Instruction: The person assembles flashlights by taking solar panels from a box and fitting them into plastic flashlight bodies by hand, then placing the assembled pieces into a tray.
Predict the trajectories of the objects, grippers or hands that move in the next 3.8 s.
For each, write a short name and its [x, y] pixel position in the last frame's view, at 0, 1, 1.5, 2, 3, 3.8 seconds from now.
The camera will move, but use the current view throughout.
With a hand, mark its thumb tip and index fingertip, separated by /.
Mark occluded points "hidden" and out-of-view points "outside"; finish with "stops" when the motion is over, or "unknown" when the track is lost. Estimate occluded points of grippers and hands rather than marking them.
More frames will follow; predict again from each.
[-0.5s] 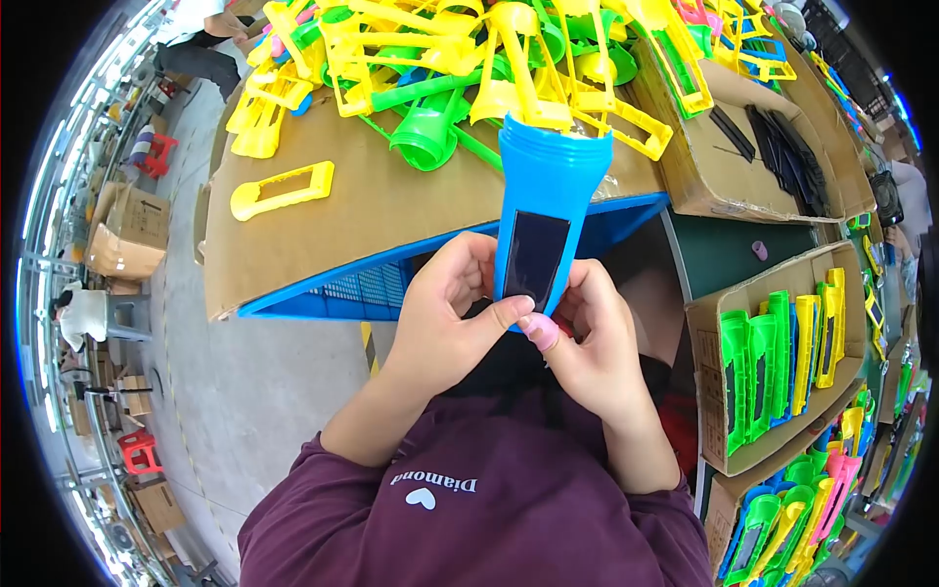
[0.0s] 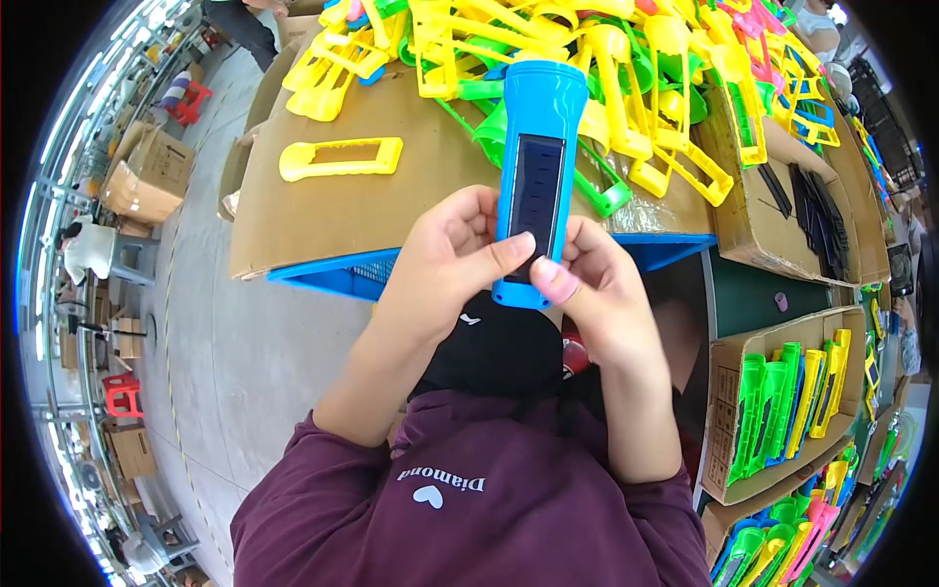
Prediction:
blue flashlight body with fitted solar panel: [537, 179] [447, 141] [450, 133] [694, 191] hidden [765, 405]
left hand: [532, 239]/[527, 208] [442, 195]/[449, 165] [451, 193]/[446, 172] [467, 209]/[467, 189] [459, 190]/[457, 187] [594, 253]/[596, 292]
right hand: [537, 263]/[533, 241] [435, 171]/[452, 149] [435, 176]/[479, 162] [597, 238]/[652, 223] [783, 170]/[790, 180] [674, 337]/[706, 266]

